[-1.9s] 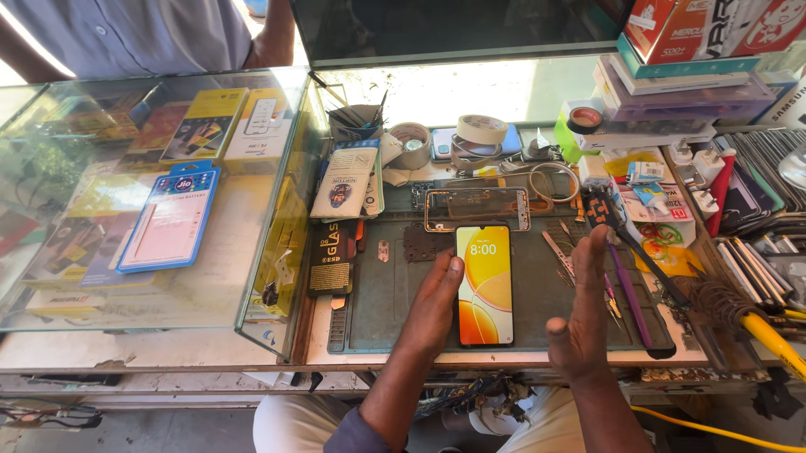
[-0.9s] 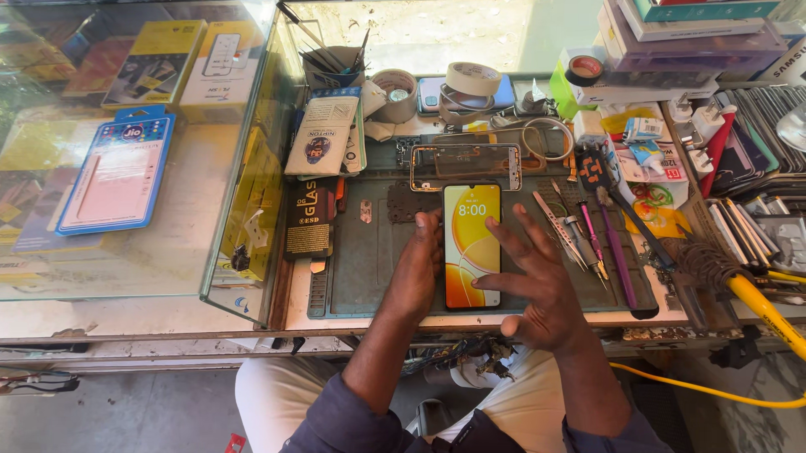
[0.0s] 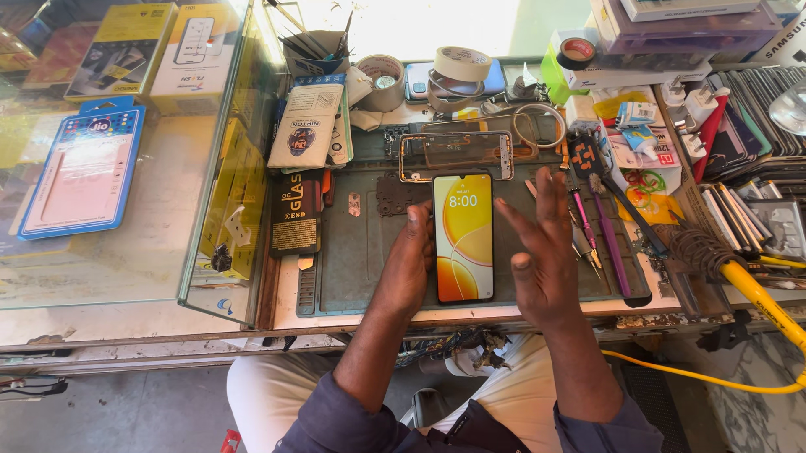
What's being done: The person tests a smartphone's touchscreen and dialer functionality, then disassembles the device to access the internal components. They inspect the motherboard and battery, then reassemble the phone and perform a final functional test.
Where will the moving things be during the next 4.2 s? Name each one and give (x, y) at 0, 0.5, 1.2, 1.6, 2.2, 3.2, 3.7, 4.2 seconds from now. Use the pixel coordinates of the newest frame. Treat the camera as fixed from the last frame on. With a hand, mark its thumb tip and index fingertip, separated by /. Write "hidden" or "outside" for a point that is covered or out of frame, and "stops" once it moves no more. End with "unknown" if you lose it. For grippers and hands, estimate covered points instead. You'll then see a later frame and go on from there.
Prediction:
right hand: (517, 258)/(494, 204) (490, 322)/(464, 278) (515, 271)/(481, 225) (505, 283)/(475, 232) (497, 295)/(469, 245) (480, 298)/(463, 261) (534, 265)/(496, 230) (536, 267)/(497, 232)

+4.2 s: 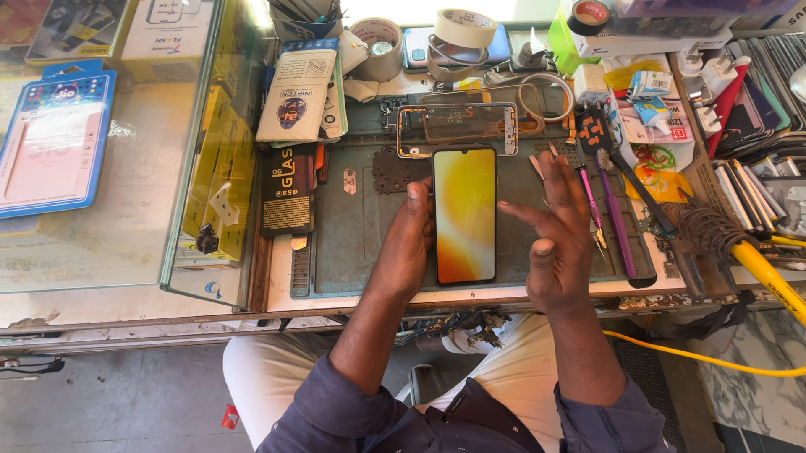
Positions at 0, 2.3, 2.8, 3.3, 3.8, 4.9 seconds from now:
black Vivo smartphone: (465, 215) (474, 211) (453, 210) (451, 222) (451, 231) (457, 217)
left hand: (410, 188)/(444, 174) (417, 180)/(464, 169) (394, 180)/(437, 166) (399, 194)/(444, 175) (399, 202)/(428, 174) (402, 189)/(443, 172)
right hand: (544, 245)/(501, 208) outside (600, 428)/(583, 420) outside (643, 408)/(614, 385) (510, 212)/(499, 197)

